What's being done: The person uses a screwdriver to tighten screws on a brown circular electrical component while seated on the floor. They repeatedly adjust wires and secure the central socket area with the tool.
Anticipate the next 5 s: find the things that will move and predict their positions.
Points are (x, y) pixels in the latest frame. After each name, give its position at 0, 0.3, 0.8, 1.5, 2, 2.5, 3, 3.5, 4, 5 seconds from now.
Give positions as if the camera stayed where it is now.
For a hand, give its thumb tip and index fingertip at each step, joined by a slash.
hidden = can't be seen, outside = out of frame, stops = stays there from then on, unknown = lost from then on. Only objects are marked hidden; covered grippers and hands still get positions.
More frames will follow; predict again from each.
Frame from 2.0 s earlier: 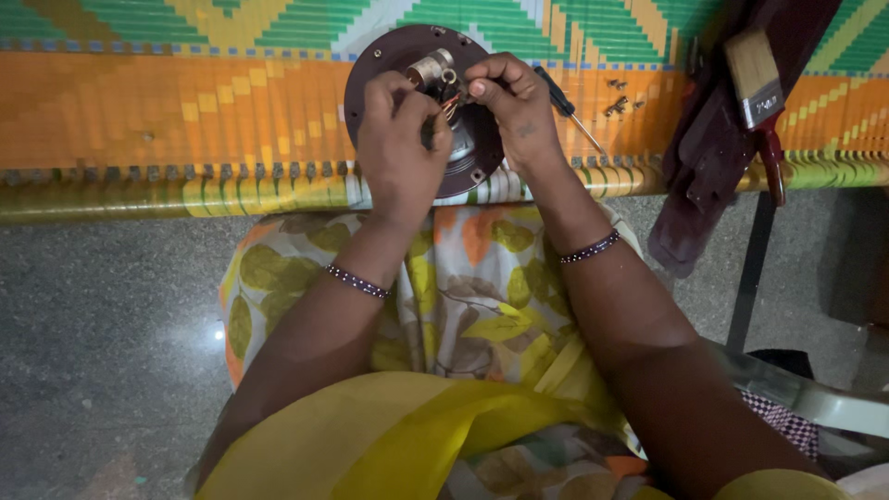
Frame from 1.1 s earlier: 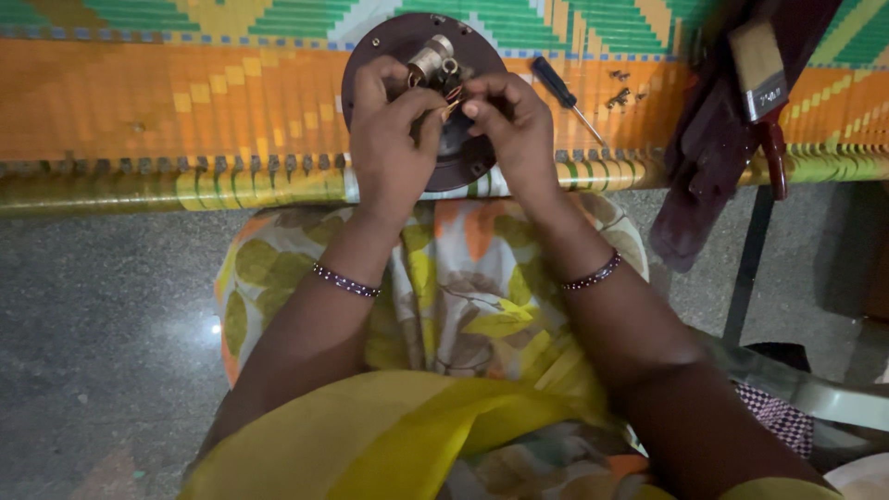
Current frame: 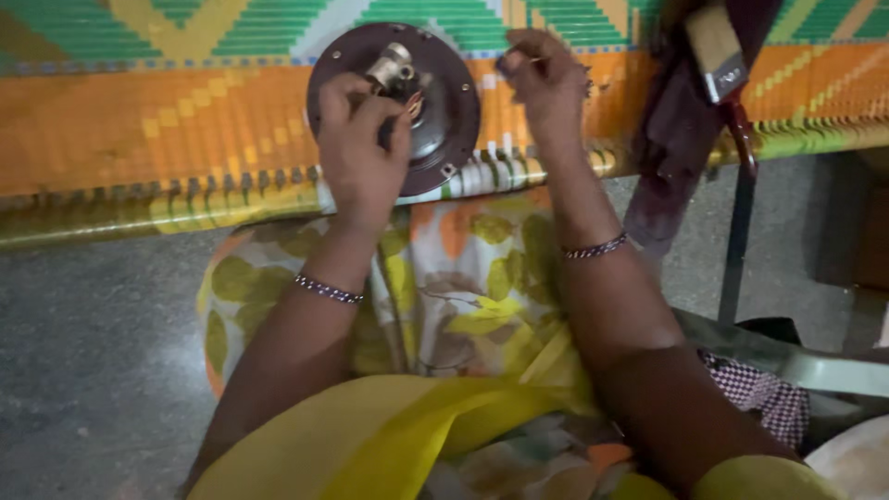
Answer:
black-handled screwdriver: (506, 65) (506, 65) (555, 78) (555, 76) (536, 122) (504, 107) (496, 101) (488, 99) (582, 14) (524, 142)
left hand: (403, 118)/(396, 112) (408, 122)/(401, 115) (417, 130)/(399, 118) (425, 110)/(445, 86) (404, 84)/(391, 50) (425, 88)/(427, 75) (431, 94)/(443, 76) (427, 104)/(443, 83) (422, 103)/(436, 86) (422, 95)/(433, 79)
right hand: (512, 58)/(514, 40) (524, 96)/(531, 67) (531, 86)/(536, 66) (568, 79)/(572, 66) (525, 98)/(526, 73) (451, 119)/(448, 101) (449, 112)/(452, 98) (454, 105)/(456, 98) (537, 52)/(540, 30) (529, 170)/(518, 125)

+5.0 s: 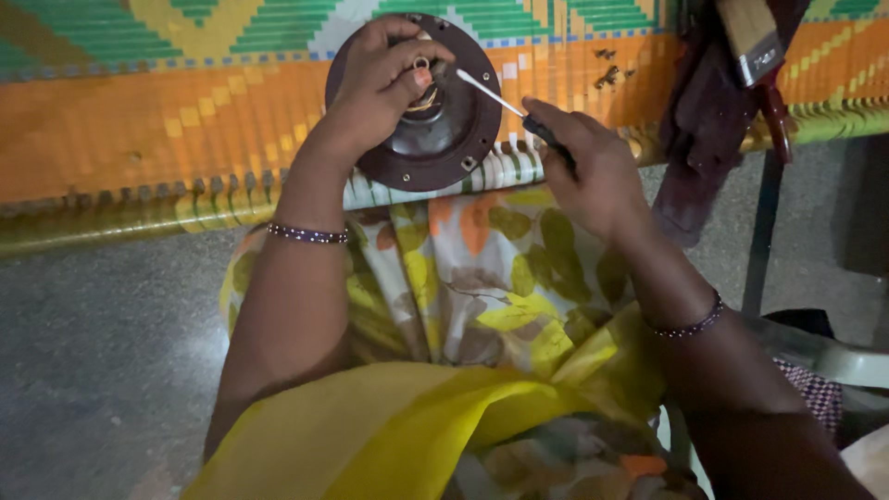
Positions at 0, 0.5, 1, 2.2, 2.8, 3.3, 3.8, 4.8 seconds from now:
black-handled screwdriver: (528, 121) (514, 133) (514, 131) (486, 123) (509, 118) (513, 109) (507, 117) (512, 105)
right hand: (543, 154)/(531, 106) (518, 143)/(516, 121) (519, 137)/(514, 121) (504, 155)/(492, 131) (519, 133)/(551, 106) (528, 118)/(558, 97) (531, 132)/(554, 117) (525, 124)/(567, 102)

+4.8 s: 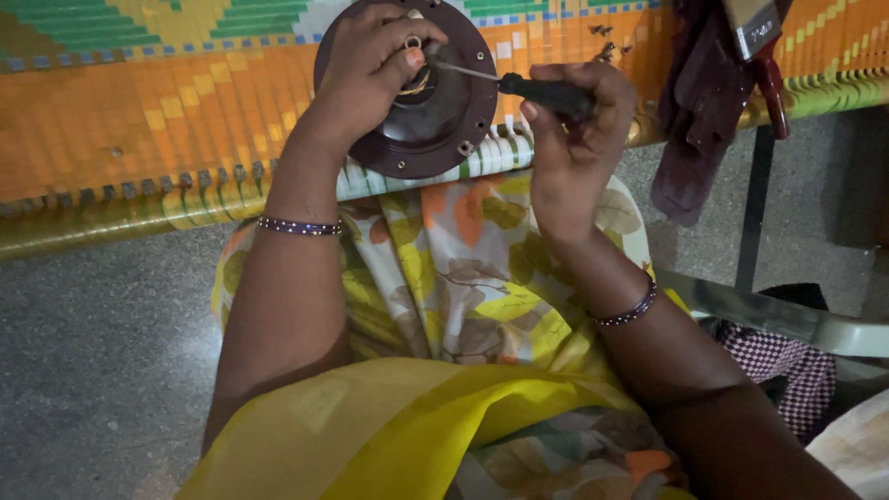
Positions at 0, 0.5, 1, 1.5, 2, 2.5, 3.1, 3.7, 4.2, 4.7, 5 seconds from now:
black-handled screwdriver: (511, 85) (522, 65) (520, 70) (527, 71) (527, 73) (499, 98) (510, 91) (503, 83) (499, 89) (521, 60) (551, 59)
right hand: (526, 105)/(571, 80) (561, 79)/(603, 30) (551, 93)/(592, 58) (561, 81)/(600, 46) (560, 81)/(597, 55) (518, 120)/(528, 105) (538, 112)/(584, 59) (539, 101)/(583, 47) (512, 105)/(525, 76) (565, 74)/(587, 34) (605, 63)/(621, 32)

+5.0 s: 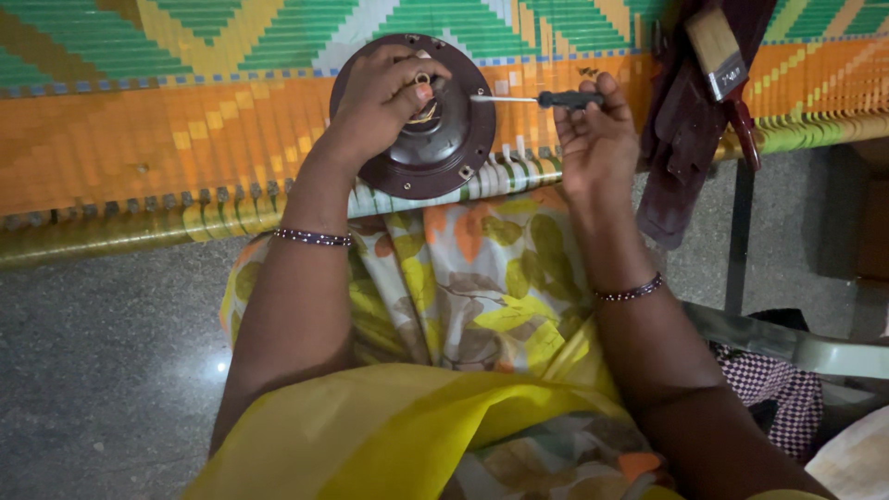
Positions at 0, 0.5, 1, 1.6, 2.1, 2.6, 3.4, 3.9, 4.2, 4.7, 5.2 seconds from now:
black-handled screwdriver: (543, 100) (546, 97) (509, 68) (509, 68) (509, 68) (509, 68) (556, 57) (558, 52) (553, 54) stops
left hand: (430, 90)/(442, 72) (427, 94)/(440, 68) (425, 100)/(435, 61) (424, 101)/(430, 63) (415, 98)/(422, 64) (415, 100)/(425, 69) (415, 106)/(433, 69) (411, 107)/(434, 77) stops
right hand: (591, 105)/(604, 78) (561, 58)/(559, 40) (487, 80)/(486, 66) (468, 90)/(464, 73) (472, 109)/(476, 103) (521, 63)/(529, 65) (551, 48)/(547, 43) (551, 55)/(545, 50) (544, 60)/(544, 48) (542, 61)/(544, 47) (542, 59)/(546, 41)

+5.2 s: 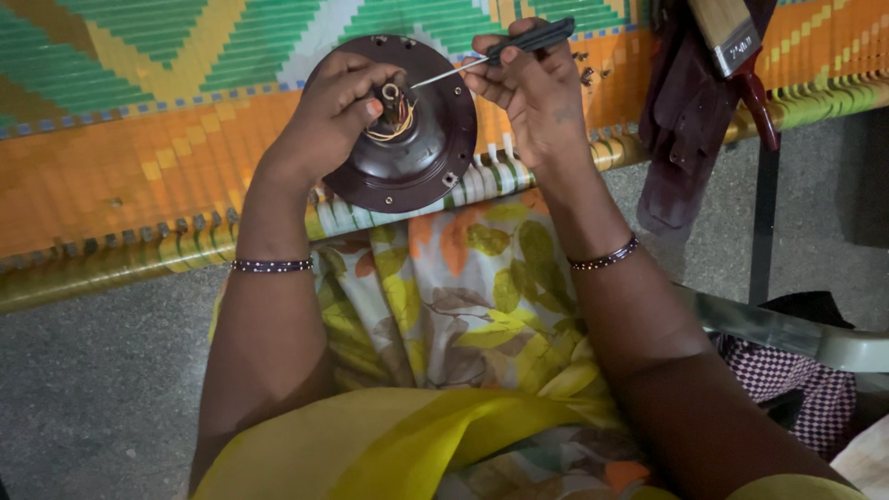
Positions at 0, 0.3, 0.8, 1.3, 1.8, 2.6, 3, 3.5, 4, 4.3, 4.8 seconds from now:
black-handled screwdriver: (495, 56) (494, 52) (496, 55) (496, 60) (498, 58) (495, 54) (494, 50) (495, 45) (493, 46) (497, 59) (524, 65)
right hand: (512, 49)/(516, 27) (504, 55)/(514, 26) (504, 63)/(534, 23) (506, 47)/(523, 22) (505, 52)/(534, 11) (538, 34)/(532, 18) (529, 34)/outside (539, 34)/outside (541, 29)/outside (540, 33)/outside (520, 56)/(529, 39)

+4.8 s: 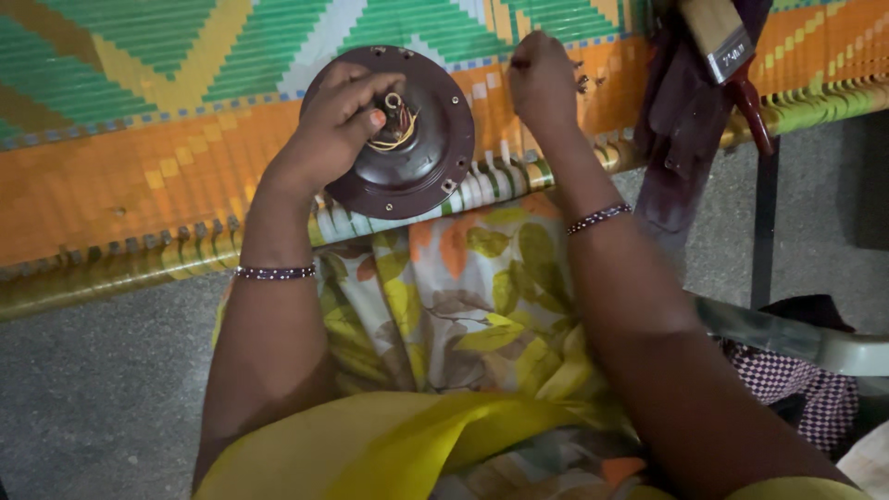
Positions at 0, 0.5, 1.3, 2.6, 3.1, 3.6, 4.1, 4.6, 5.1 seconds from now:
black-handled screwdriver: (520, 69) (506, 109) stops
left hand: (380, 120)/(395, 85) (384, 122)/(396, 85) (379, 122)/(389, 84) (379, 118)/(390, 85) (380, 121)/(393, 85) (403, 127)/(386, 96) (390, 125)/(391, 89) (381, 127)/(387, 89) (377, 126)/(385, 91)
right hand: (516, 61)/(524, 44) (405, 146)/(428, 132) (420, 157)/(407, 132) (415, 148)/(413, 137) (404, 143)/(412, 136) (401, 139)/(413, 133) (407, 139)/(410, 131) (398, 139)/(407, 136) (392, 142)/(404, 134)

